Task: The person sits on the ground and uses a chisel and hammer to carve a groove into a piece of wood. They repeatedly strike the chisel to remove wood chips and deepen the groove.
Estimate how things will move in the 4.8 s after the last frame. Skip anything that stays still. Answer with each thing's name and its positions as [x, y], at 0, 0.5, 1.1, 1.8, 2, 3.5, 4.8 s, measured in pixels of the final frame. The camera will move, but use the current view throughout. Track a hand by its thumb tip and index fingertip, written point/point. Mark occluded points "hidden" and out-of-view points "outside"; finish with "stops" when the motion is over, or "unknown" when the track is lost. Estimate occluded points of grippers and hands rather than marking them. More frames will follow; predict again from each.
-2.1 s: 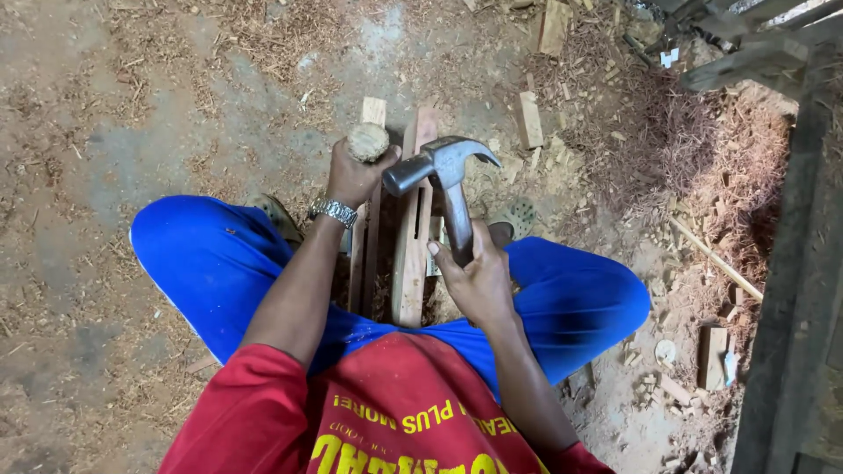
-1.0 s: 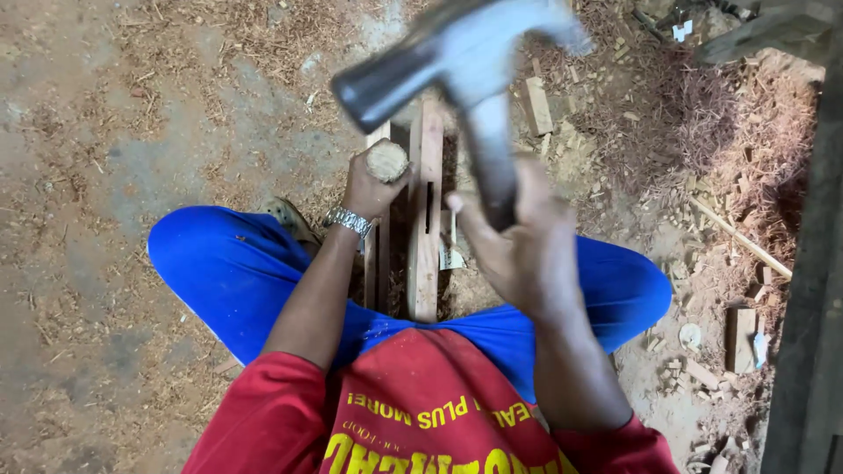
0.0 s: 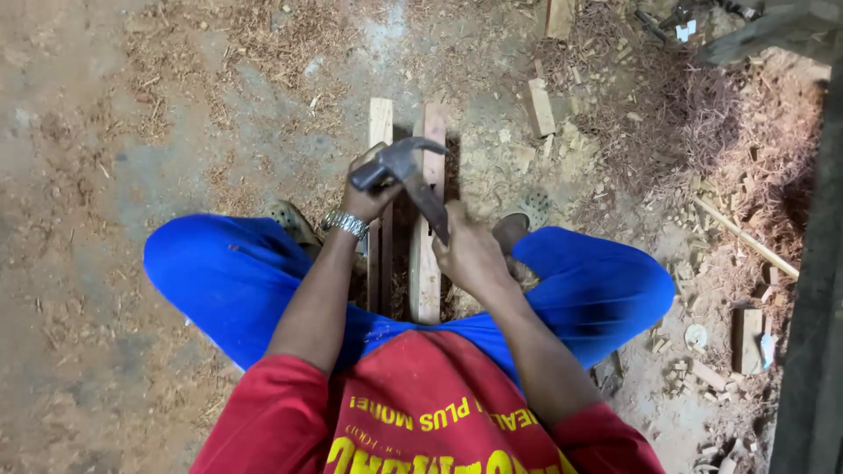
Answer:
steel claw hammer: [410, 178] [428, 184] [436, 181] [438, 163] [486, 128] [441, 180] [453, 195]
wooden-handled chisel: [359, 165] [333, 150] [372, 159] hidden hidden hidden [366, 128]
left hand: [412, 183]/[402, 161] [371, 152]/[347, 140] [400, 170]/[391, 160] [406, 179]/[393, 158] [390, 178]/[389, 160] [399, 183]/[414, 182] [395, 138]/[377, 139]
right hand: [443, 237]/[452, 213] [440, 245]/[453, 227] [441, 247]/[454, 232] [441, 231]/[464, 212] [456, 213]/[495, 194] [459, 233]/[476, 210] [464, 252]/[473, 231]

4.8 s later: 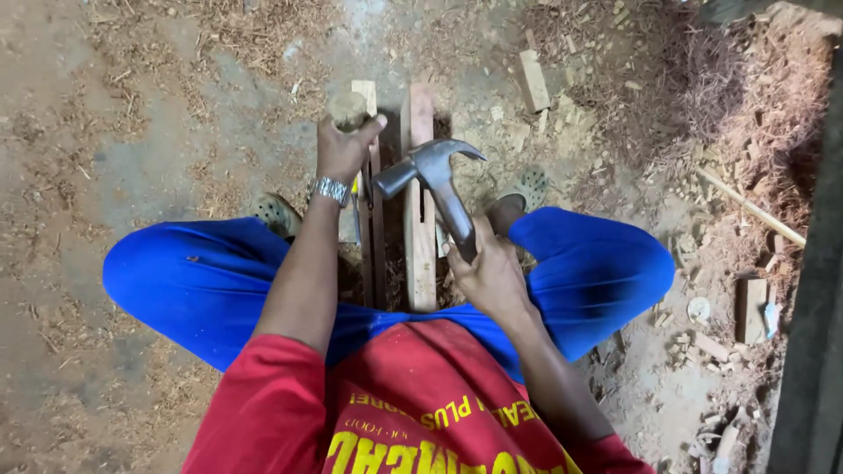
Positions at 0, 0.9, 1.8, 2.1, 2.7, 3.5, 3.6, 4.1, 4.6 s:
steel claw hammer: [439, 184] [435, 181] [427, 178] [425, 175] [388, 188] [386, 184] [435, 204] [424, 180] [437, 200]
wooden-handled chisel: [348, 111] [342, 146] [358, 146] [359, 150] [377, 192] [370, 189] [375, 174] [366, 163] [347, 118]
left hand: [379, 121]/[361, 122] [367, 142]/[343, 136] [393, 155]/[357, 136] [390, 165]/[360, 143] [408, 191]/[400, 167] [404, 189]/[398, 170] [402, 178]/[389, 158] [405, 179]/[398, 157] [380, 115]/[361, 110]
right hand: [452, 246]/[462, 223] [439, 249]/[454, 229] [432, 247]/[453, 231] [430, 245]/[452, 226] [434, 246]/[441, 210] [429, 245]/[442, 214] [436, 249]/[453, 214] [436, 239]/[453, 210] [444, 251]/[461, 236]

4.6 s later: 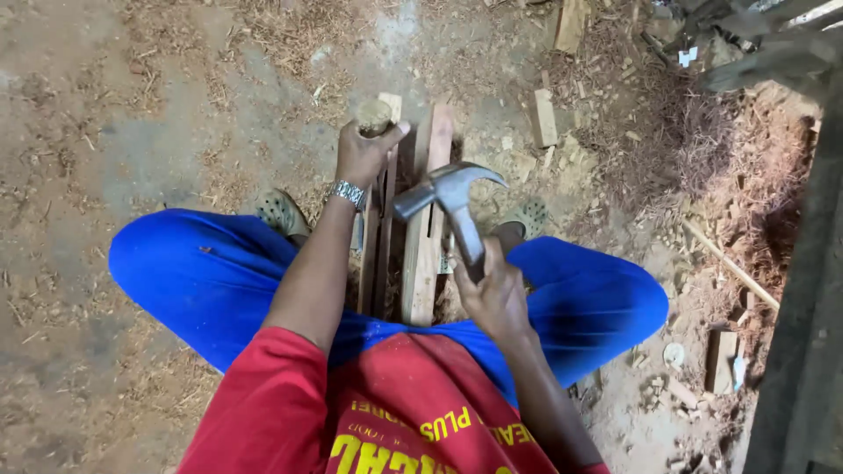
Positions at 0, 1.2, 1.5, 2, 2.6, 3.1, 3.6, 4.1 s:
steel claw hammer: [456, 208] [470, 170] [432, 170] [445, 182] [469, 200] [429, 182] [460, 183] [458, 179]
wooden-handled chisel: [373, 118] [393, 152] [396, 155] [400, 161] [405, 167] [387, 183] [368, 201] [377, 172]
left hand: [407, 120]/[385, 112] [421, 164]/[412, 154] [418, 177]/[399, 144] [415, 163]/[408, 147] [429, 179]/[414, 147] [424, 185]/[416, 155] [402, 201]/[393, 190] [407, 182]/[396, 168]
right hand: [457, 258]/[475, 245] [451, 236]/[483, 228] [447, 229]/[464, 208] [454, 233]/[472, 209] [455, 238]/[476, 210] [455, 234]/[471, 213] [459, 243]/[471, 228] [457, 244]/[474, 222]

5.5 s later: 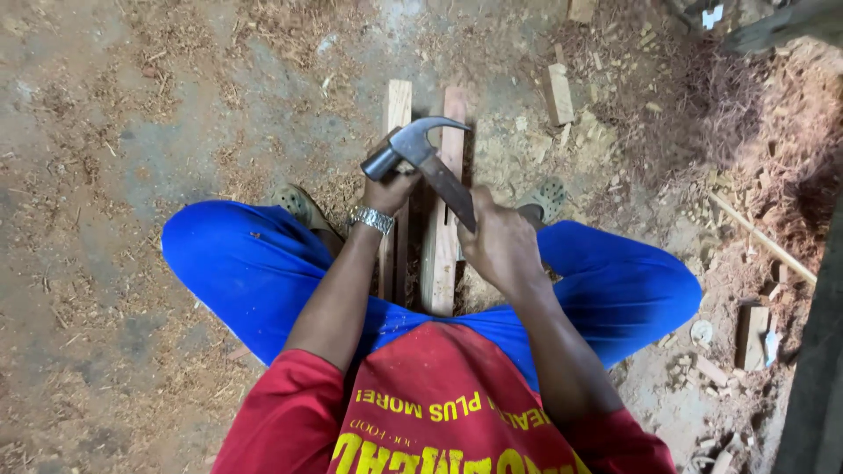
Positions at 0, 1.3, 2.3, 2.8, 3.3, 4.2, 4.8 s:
steel claw hammer: [427, 161] [442, 177] [466, 170] [464, 168] [460, 165] [428, 153] [437, 155]
wooden-handled chisel: hidden [363, 101] [386, 137] [385, 133] [389, 129] [396, 127] [401, 126]
left hand: [426, 168]/[403, 133] [401, 110]/[379, 95] [421, 136]/[404, 133] [421, 134]/[404, 124] [421, 135]/[406, 119] [439, 145]/[427, 121] [433, 153]/[428, 126]
right hand: [466, 224]/[474, 199] [465, 238]/[477, 217] [470, 230]/[492, 213] [468, 229]/[491, 210] [465, 227]/[487, 210] [462, 212]/[475, 188] [462, 212]/[478, 185]

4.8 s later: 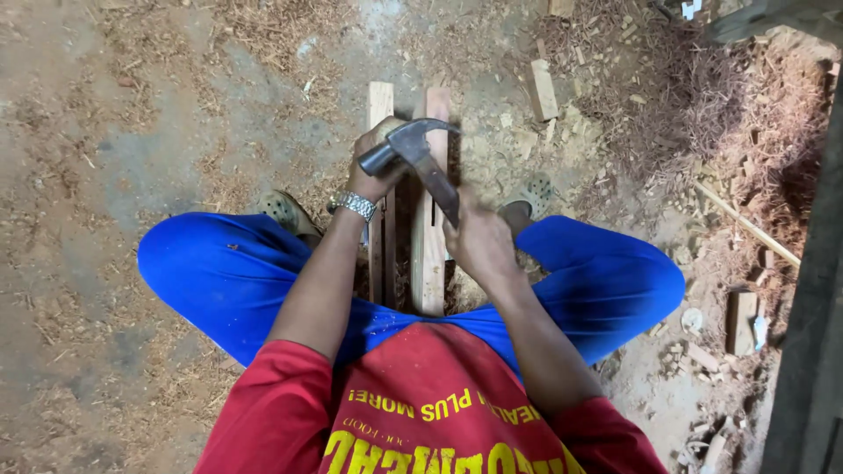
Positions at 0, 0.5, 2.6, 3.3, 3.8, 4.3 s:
steel claw hammer: [423, 161] [427, 157] hidden hidden [715, 272] [689, 267]
wooden-handled chisel: [389, 132] [394, 126] [328, 135] [307, 179] stops
yellow-handled narrow chisel: hidden hidden [367, 190] [370, 168] [306, 117] [349, 120]
left hand: [419, 158]/[413, 132] [422, 152]/[410, 130] [337, 165]/[312, 161] [365, 180]/[360, 160] [317, 108]/[306, 104] [377, 110]/[369, 120]

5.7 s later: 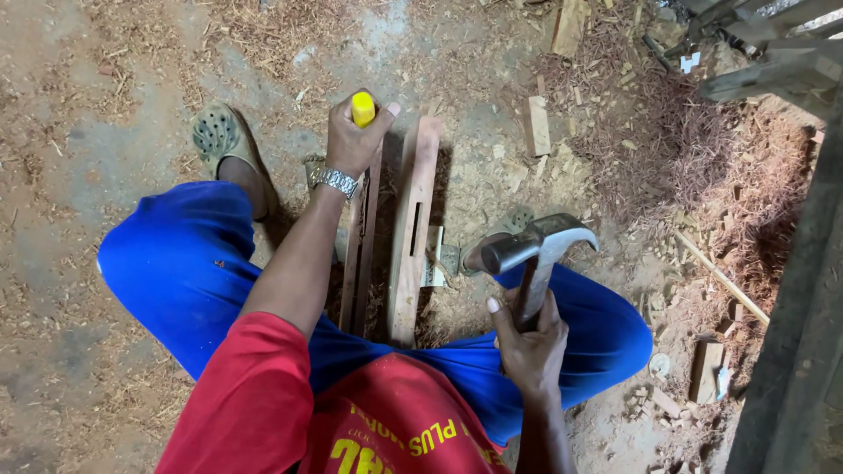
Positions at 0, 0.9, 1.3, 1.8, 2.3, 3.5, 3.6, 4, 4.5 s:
steel claw hammer: [541, 261] [402, 148] [478, 69] [430, 104] [413, 135] [522, 131] [524, 131] [533, 140] [546, 157]
yellow-handled narrow chisel: [362, 112] [378, 125] [384, 130] [372, 129] [371, 135] [354, 73] [353, 76] [328, 155] [333, 122]
left hand: [394, 108]/[379, 119] [411, 138]/[405, 141] [413, 132]/[401, 138] [402, 136]/[393, 134] [401, 136]/[390, 126] [365, 62]/[369, 86] [360, 61]/[368, 86] [347, 142]/[355, 156] [366, 111]/[356, 120]
right hand: [494, 301]/[511, 300] [438, 208]/[452, 160] [442, 170]/[491, 104] [434, 198]/[469, 126] [440, 209]/[453, 149] [515, 196]/[542, 148] [514, 195]/[543, 145] [517, 204]/[549, 158] [518, 209]/[540, 195]

